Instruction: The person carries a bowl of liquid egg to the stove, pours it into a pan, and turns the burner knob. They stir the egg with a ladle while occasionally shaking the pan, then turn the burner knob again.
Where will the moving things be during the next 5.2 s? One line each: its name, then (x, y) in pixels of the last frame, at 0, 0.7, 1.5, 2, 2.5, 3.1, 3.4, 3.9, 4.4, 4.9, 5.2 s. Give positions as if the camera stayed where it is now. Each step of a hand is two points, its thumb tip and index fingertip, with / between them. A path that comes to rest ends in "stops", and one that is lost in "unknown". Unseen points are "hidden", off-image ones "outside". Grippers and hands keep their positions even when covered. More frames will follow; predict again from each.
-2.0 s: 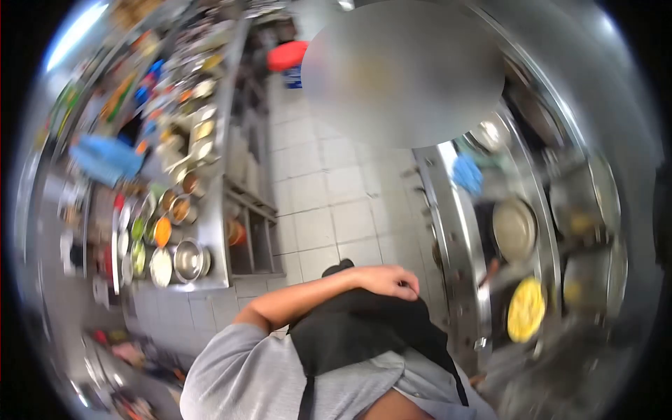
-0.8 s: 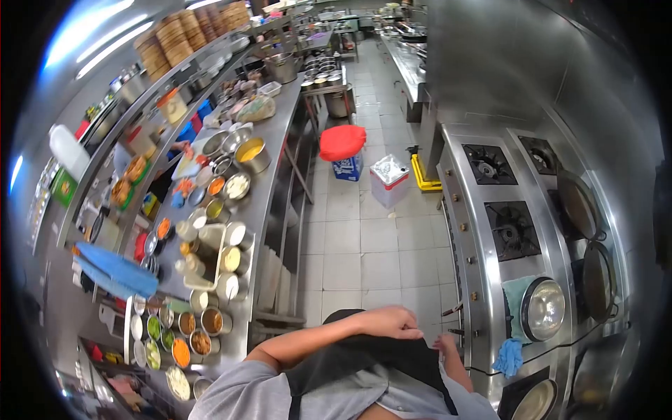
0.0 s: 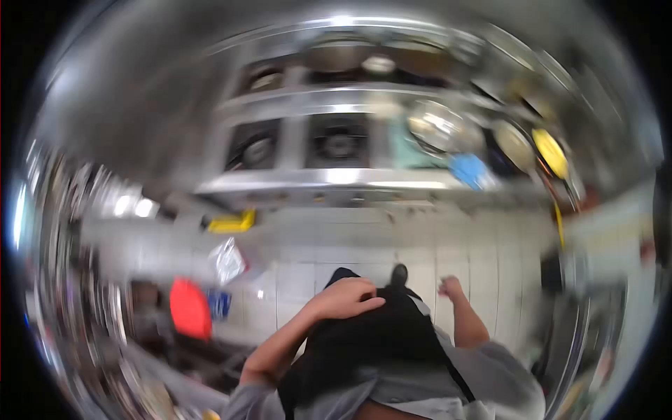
left hand: (382, 306)/(373, 303) (452, 341)/(446, 337) (572, 277)/(568, 278) (547, 209)/(540, 210) (532, 206)/(526, 206) (531, 202)/(528, 205) (532, 203)/(530, 207) (531, 204)/(527, 206) (566, 186)/(563, 193) (560, 194)/(559, 196) (561, 192)/(560, 193)
right hand: (442, 283)/(443, 284) (427, 364)/(424, 365) (517, 343)/(514, 342) (536, 322)/(533, 322) (538, 303)/(534, 304) (526, 333)/(522, 335) (531, 325)/(527, 327) (528, 329)/(525, 330) (540, 323)/(535, 325) (558, 301)/(555, 302) (568, 272)/(566, 274)

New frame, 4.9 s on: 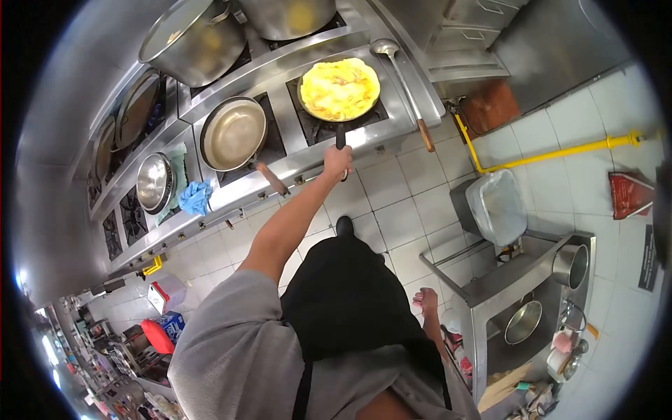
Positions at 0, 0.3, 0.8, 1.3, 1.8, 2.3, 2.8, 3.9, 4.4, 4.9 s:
black-handled frying pan with egg: (339, 90) (336, 85) (334, 85) (333, 85) (334, 84) (333, 83) (333, 84) (332, 79) (332, 76) (331, 83)
steel ladle with wooden handle: (405, 92) (405, 92) (405, 92) (401, 88) (397, 68) (372, 87) (371, 91) (369, 92) (370, 88) (377, 84)
left hand: (349, 147)/(348, 150) (350, 142)/(348, 146) (354, 136)/(352, 141) (355, 147)/(345, 158) (355, 140)/(352, 146) (360, 141)/(356, 142) (360, 140)/(357, 141) (350, 129)/(347, 131) (344, 118)/(343, 120) (346, 139)/(343, 140)
right hand: (421, 289)/(419, 289) (426, 250)/(425, 252) (438, 184)/(438, 188) (419, 138)/(425, 136) (433, 111)/(433, 110) (404, 123)/(406, 118) (398, 127)/(402, 126) (407, 126)/(408, 123) (409, 117)/(410, 117) (413, 116)/(415, 112)

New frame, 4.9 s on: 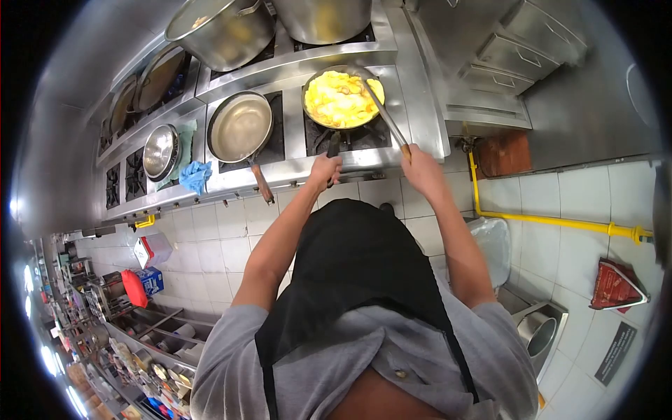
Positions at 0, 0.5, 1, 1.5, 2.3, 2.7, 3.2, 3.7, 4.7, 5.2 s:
steel ladle with wooden handle: (384, 113) (391, 122) (397, 124) (394, 126) (372, 133) (373, 131) (378, 122) (379, 118) (406, 132) (418, 139)
right hand: (407, 157)/(411, 153) (412, 169)/(414, 171) (426, 168)/(418, 168) (432, 176)/(432, 172) (405, 167)/(408, 166) (410, 166)/(413, 166) (406, 151)/(408, 150) (408, 148)/(411, 149) (448, 160)/(453, 157) (467, 165)/(473, 164)

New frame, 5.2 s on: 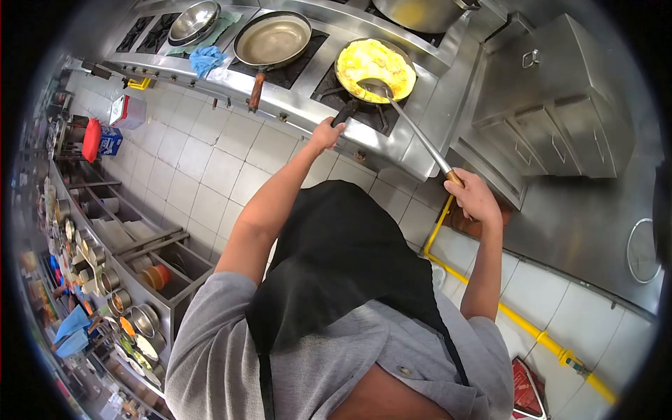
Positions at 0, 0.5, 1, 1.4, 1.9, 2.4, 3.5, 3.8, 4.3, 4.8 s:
steel ladle with wooden handle: (419, 134) (436, 125) (410, 101) (397, 97) (408, 88) (400, 92) (409, 97) (409, 99) (422, 115) (432, 131)
left hand: (346, 125)/(337, 122) (347, 124)/(339, 126) (345, 126)/(337, 122) (345, 125)/(337, 123) (345, 126)/(336, 124) (345, 125)/(337, 124) (345, 129)/(336, 129) (342, 126)/(332, 126) (341, 125)/(332, 124) (297, 151)/(286, 144)
right hand: (449, 184)/(454, 188) (465, 171)/(470, 171) (431, 153)/(434, 148) (430, 142)/(431, 127) (433, 142)/(440, 125) (427, 139)/(432, 119) (419, 137)/(422, 135) (416, 143)/(418, 144) (420, 170)/(414, 168) (402, 165)/(403, 167)

